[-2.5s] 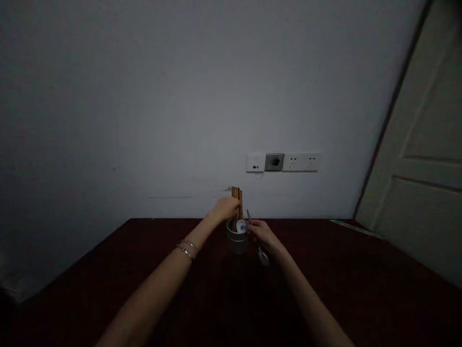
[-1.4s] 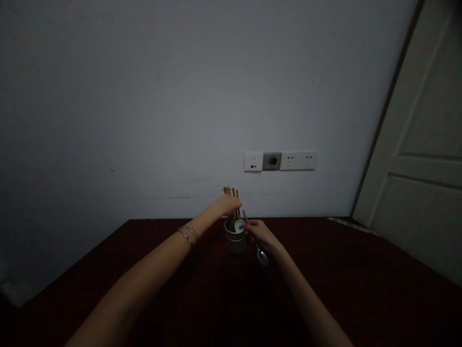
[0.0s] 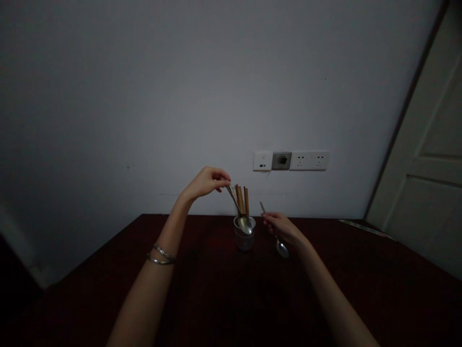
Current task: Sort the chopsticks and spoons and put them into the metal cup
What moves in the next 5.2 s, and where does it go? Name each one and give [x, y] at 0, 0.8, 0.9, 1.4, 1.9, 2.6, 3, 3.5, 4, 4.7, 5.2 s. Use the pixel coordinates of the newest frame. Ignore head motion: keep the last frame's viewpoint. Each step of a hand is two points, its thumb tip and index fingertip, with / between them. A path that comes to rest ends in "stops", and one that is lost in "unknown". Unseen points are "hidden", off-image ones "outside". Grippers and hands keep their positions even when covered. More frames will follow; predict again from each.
slim metal spoon: [274, 232] [272, 286] [269, 289] [266, 297] [267, 297] [268, 300] stops
wide-handled metal spoon: [238, 209] [242, 299] [244, 303] [244, 302] [245, 303] [244, 301] [243, 299] [242, 299] [242, 298] [241, 298] [244, 302]
left hand: [230, 184]/[231, 184] [244, 262]/[243, 254] [245, 264]/[243, 256] [246, 266]/[246, 260] [244, 268]/[243, 267] [242, 266]/[243, 266] [241, 263]/[242, 257] [241, 261]/[243, 254] [238, 253]/[236, 253] [233, 296]/[246, 295] [235, 294]/[242, 299]
right hand: [261, 216]/[261, 219] [258, 264]/[261, 267] [256, 267]/[260, 270] [253, 274]/[259, 274] [255, 278]/[260, 278] [257, 280]/[262, 280] [252, 280]/[262, 281] [255, 279]/[263, 278] [255, 270]/[264, 274] [258, 251]/[266, 259] [259, 250]/[266, 258]

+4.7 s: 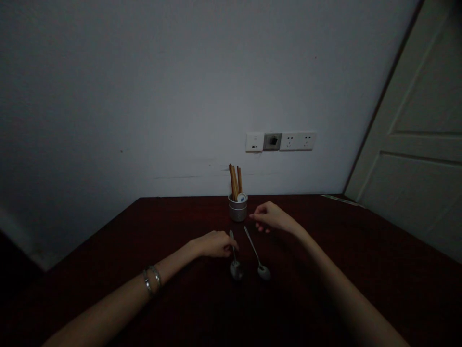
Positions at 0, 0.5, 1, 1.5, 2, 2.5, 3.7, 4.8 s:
wide-handled metal spoon: [235, 256] [237, 259] [244, 220] [248, 212] [249, 220] [241, 175] [238, 192] [238, 194]
left hand: [227, 254]/[239, 253] [229, 252]/[235, 256] [243, 225]/[240, 226] [255, 215]/[249, 218] [255, 221]/[250, 221] [217, 211]/[220, 214] [221, 213]/[225, 218] [236, 227]/[238, 232]
right hand: [249, 216]/[255, 222] [250, 215]/[255, 221] [266, 196]/[268, 203] [265, 189]/[263, 192] [259, 197]/[257, 200] [249, 153]/[248, 156] [236, 183]/[237, 184] [270, 225]/[268, 228]

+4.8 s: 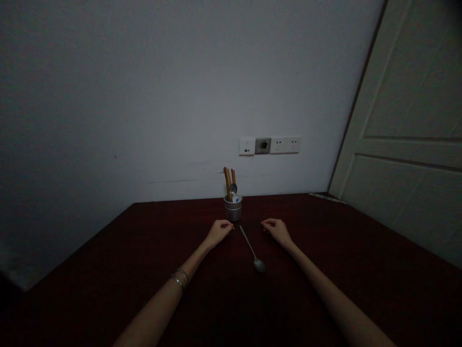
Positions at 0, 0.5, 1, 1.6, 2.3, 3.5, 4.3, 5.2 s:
slim metal spoon: [252, 250] [254, 252] [253, 251] [260, 240] [237, 201] [240, 222] [233, 173] [229, 193]
left hand: [232, 226]/[234, 231] [248, 248]/[257, 247] [249, 252]/[252, 252] [253, 240]/[257, 239] [238, 200]/[237, 198] [242, 220]/[242, 220] [206, 210]/[211, 217] [207, 212]/[211, 220]
right hand: [263, 223]/[262, 226] [263, 224]/[261, 227] [263, 225]/[261, 227] [263, 226]/[261, 227] [263, 226]/[261, 228] [243, 195]/[242, 197] [233, 153]/[233, 156] [225, 181]/[227, 183]

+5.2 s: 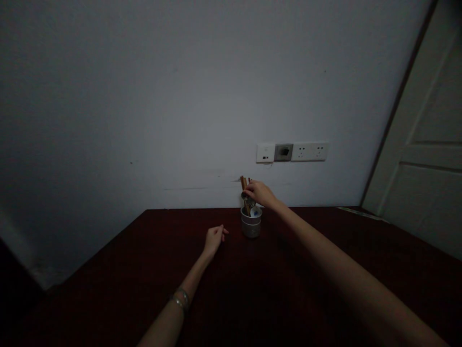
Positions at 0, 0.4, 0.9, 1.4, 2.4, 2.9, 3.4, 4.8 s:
left hand: [223, 225]/[227, 234] [223, 225]/[228, 235] [224, 224]/[228, 235] [225, 224]/[229, 235] [227, 225]/[229, 235] [227, 226]/[229, 236] [228, 226]/[229, 236] [260, 221]/[241, 205]
right hand: [244, 191]/[245, 193] [244, 193]/[245, 193] [247, 192]/[246, 191] [268, 224]/[264, 217] [271, 234]/[264, 228] stops

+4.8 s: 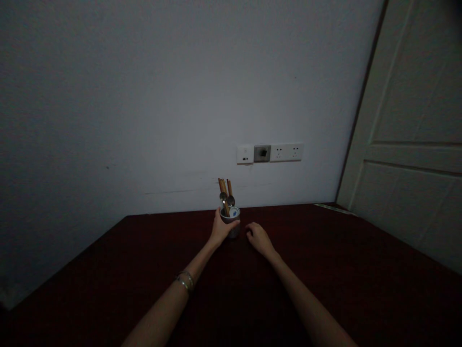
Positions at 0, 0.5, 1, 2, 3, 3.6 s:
metal utensil cup: [232, 224] [232, 224] [194, 220] [116, 254] stops
slim metal spoon: [224, 205] [224, 205] [188, 200] [114, 230] stops
wide-handled metal spoon: [231, 206] [231, 206] [194, 201] [121, 230] stops
left hand: [238, 222]/[222, 207] [237, 220]/[227, 211] [198, 215]/[190, 206] [120, 248]/[118, 234] unknown

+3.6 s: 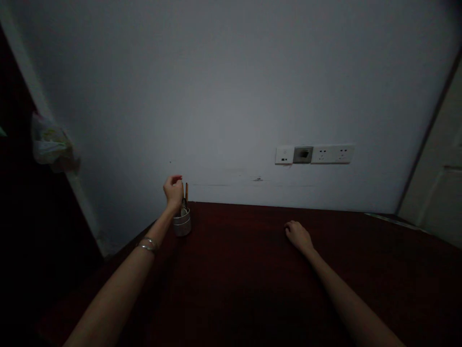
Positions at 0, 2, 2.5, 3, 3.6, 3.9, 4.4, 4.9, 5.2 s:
wide-handled metal spoon: [183, 207] [183, 204] [183, 202] [195, 184] [210, 198] [212, 200] [191, 180] [208, 188] [212, 210]
left hand: [181, 182]/[182, 177] [240, 227]/[244, 231] unknown
right hand: [288, 229]/[285, 228] [183, 201]/[187, 202] [186, 193]/[188, 195] [205, 169]/[205, 173] [216, 180]/[216, 184] [215, 180]/[215, 185] [194, 194]/[192, 194] [209, 196]/[209, 198] [217, 214]/[218, 215]

